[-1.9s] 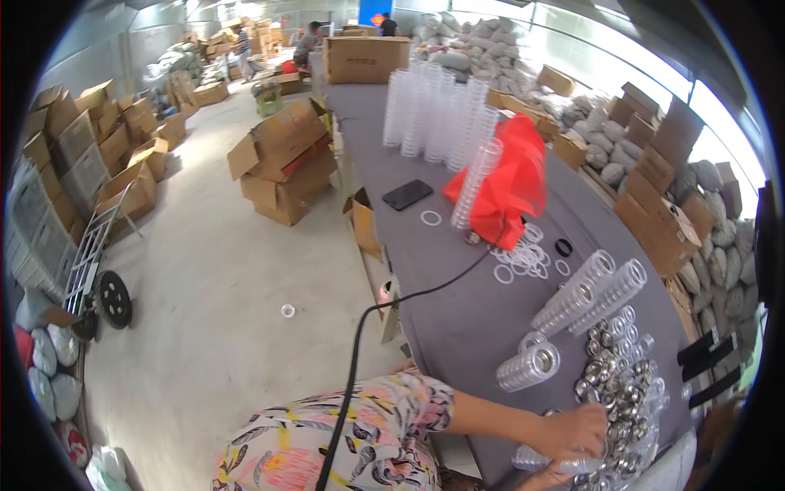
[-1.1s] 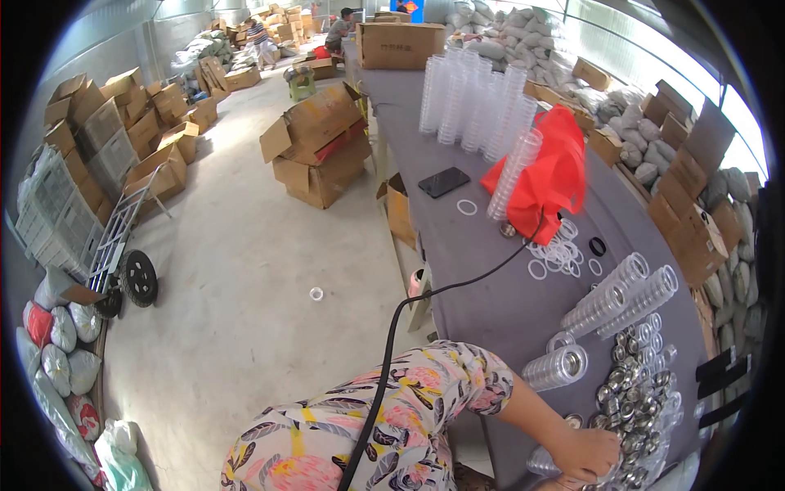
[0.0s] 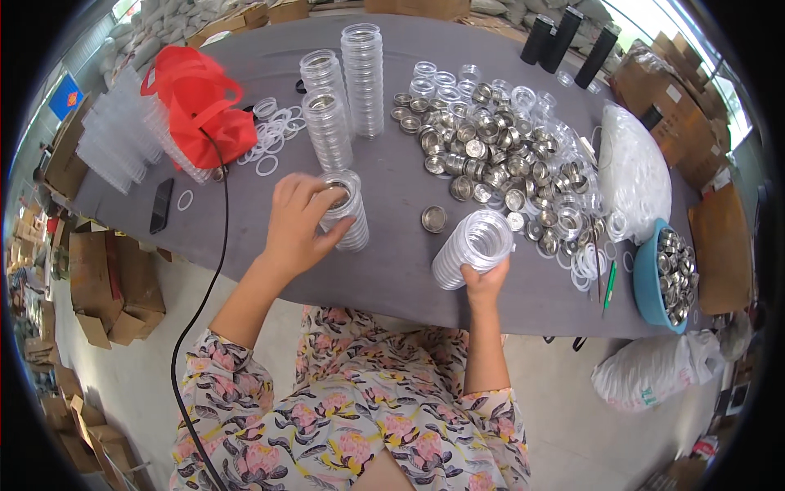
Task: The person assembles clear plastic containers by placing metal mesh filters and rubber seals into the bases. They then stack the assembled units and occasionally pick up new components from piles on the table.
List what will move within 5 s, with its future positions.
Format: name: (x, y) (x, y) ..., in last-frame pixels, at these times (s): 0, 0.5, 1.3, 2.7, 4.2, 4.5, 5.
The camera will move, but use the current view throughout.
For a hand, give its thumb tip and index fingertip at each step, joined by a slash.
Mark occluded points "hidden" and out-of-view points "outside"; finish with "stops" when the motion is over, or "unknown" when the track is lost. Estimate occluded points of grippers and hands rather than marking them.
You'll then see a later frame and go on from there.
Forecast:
round metal mesh filter: (433, 220) (437, 219) (483, 236) (364, 175) hidden hidden hidden
clear plastic lid: (485, 238) (484, 239) (477, 234) (364, 175) hidden hidden hidden
round metal mesh filter: hidden hidden hidden (439, 188) (357, 154) (352, 164) (344, 179)
clear plastic lid: hidden hidden hidden (499, 225) (360, 152) (360, 162) (345, 178)
clear plastic lid: hidden hidden hidden hidden (498, 233) (497, 231) (484, 247)
left hand: (344, 216)/(340, 204) (445, 224)/(444, 212) (479, 264)/(479, 251) (459, 196)/(457, 191) (384, 176)/(371, 167) (380, 185)/(367, 177) (363, 204)/(363, 172)
right hand: (454, 261)/(490, 227) (455, 262)/(488, 225) (450, 256)/(484, 220) (479, 243)/(507, 211) (488, 251)/(508, 218) (488, 250)/(508, 218) (470, 264)/(496, 229)

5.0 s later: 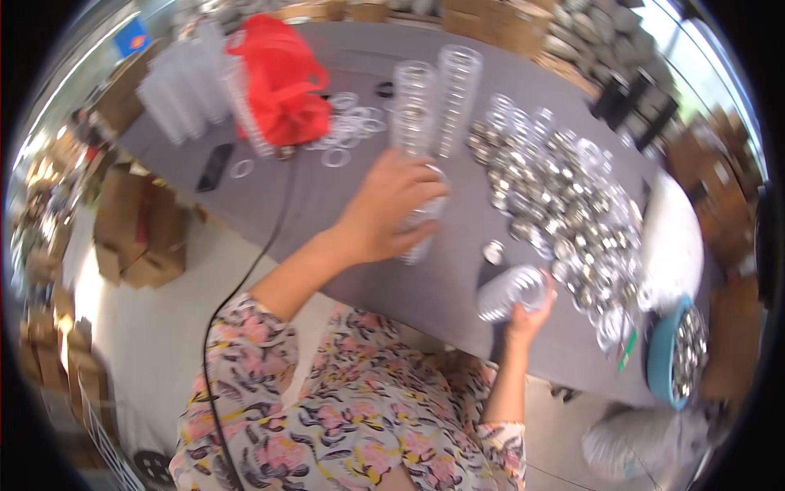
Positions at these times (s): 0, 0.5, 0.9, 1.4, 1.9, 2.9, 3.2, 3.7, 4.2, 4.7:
round metal mesh filter: (494, 253) (496, 240) (527, 287) (529, 283) (408, 180) (406, 178) (406, 178) (406, 178) hidden hidden
clear plastic lid: (527, 287) (521, 287) (519, 285) (523, 281) (408, 180) (406, 178) (406, 178) (406, 178) hidden hidden
round metal mesh filter: hidden (521, 227) (521, 227) (521, 227) (521, 227) (509, 224) (514, 287) (512, 283) (412, 143) (397, 164)
clear plastic lid: hidden hidden hidden hidden (506, 286) (501, 286) (500, 285) (503, 282) (411, 144) (397, 164)
left hand: (434, 221)/(444, 191) (487, 251)/(492, 245) (503, 306)/(515, 296) (523, 300)/(521, 292) (403, 203)/(403, 188) (498, 235)/(503, 230) (494, 295)/(504, 291) (496, 300)/(501, 295) (408, 170)/(417, 151) (495, 256)/(506, 244)
right hand: (512, 301)/(540, 271) (501, 301)/(533, 268) (492, 299)/(530, 266) (488, 297)/(524, 269) (480, 302)/(511, 277) (469, 305)/(510, 275) stops

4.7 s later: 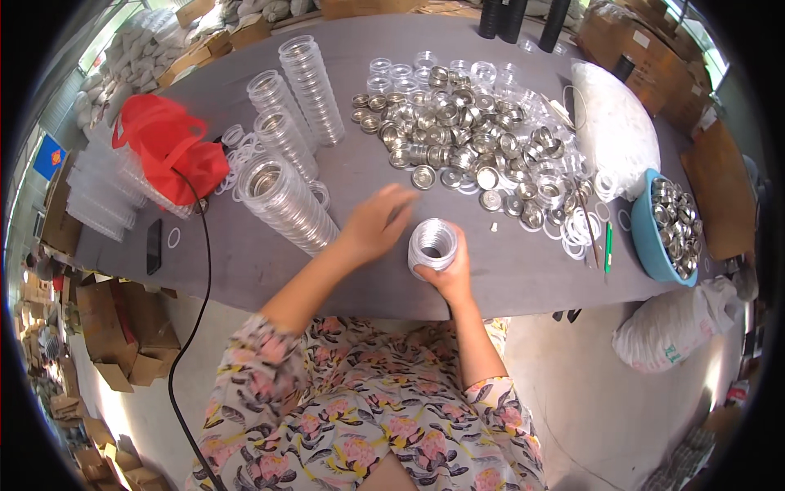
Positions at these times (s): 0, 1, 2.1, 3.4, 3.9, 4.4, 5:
round metal mesh filter: (423, 177) (432, 240) (263, 166) (272, 171) hidden hidden hidden
clear plastic lid: (434, 243) (427, 240) (266, 167) (272, 171) hidden hidden hidden
round metal mesh filter: hidden hidden (387, 228) (441, 240) (278, 147) (258, 160) (249, 161)
clear plastic lid: hidden hidden (432, 244) (443, 241) (286, 148) (260, 162) (249, 161)
left hand: (408, 217)/(414, 200) (418, 263)/(428, 253) (250, 193)/(252, 176) (430, 272)/(426, 265) (287, 196)/(281, 176) (267, 181)/(262, 157) (400, 224)/(402, 215)

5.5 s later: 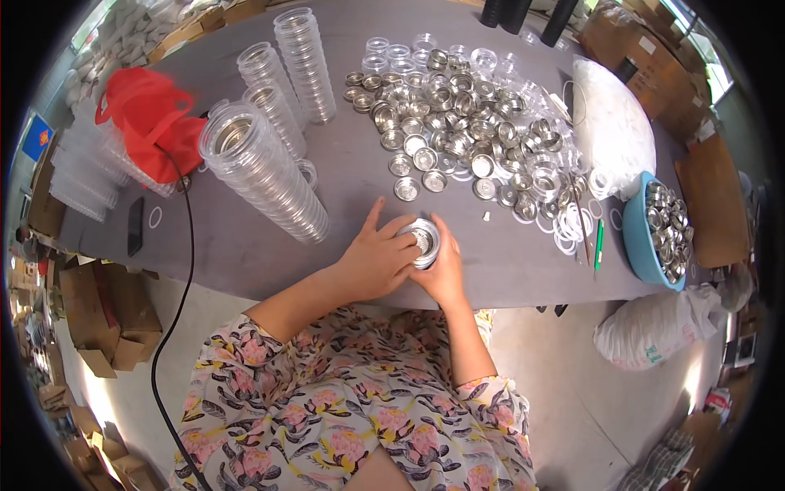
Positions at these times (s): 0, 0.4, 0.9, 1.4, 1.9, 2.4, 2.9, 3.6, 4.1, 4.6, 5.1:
round metal mesh filter: (418, 242) (413, 230) (213, 115) (222, 121) (222, 121) (222, 121) (222, 121) hidden hidden hidden hidden
clear plastic lid: (418, 242) (414, 232) (214, 117) (222, 121) (222, 121) (222, 121) (222, 121) hidden hidden hidden hidden
round metal mesh filter: (406, 189) (406, 189) (406, 189) (406, 189) (412, 255) (418, 240) (412, 233) (211, 101) (211, 115) (217, 107) (217, 107)
clear plastic lid: hidden hidden hidden (417, 241) (418, 242) (418, 240) (412, 233) (215, 104) (211, 116) (217, 107) (217, 107)
round metal mesh filter: (400, 166) (400, 166) (400, 166) (400, 166) (400, 166) (400, 166) (400, 166) (400, 166) (400, 166) (403, 162) (422, 245)
left hand: (408, 269)/(413, 258) (410, 251)/(413, 238) (212, 136)/(212, 119) (385, 247)/(393, 228) (397, 250)/(406, 241) (400, 265)/(414, 255) (405, 241)/(409, 236) (210, 129)/(208, 109) (233, 147)/(200, 112) (414, 178)/(416, 161) (419, 269)/(423, 259)

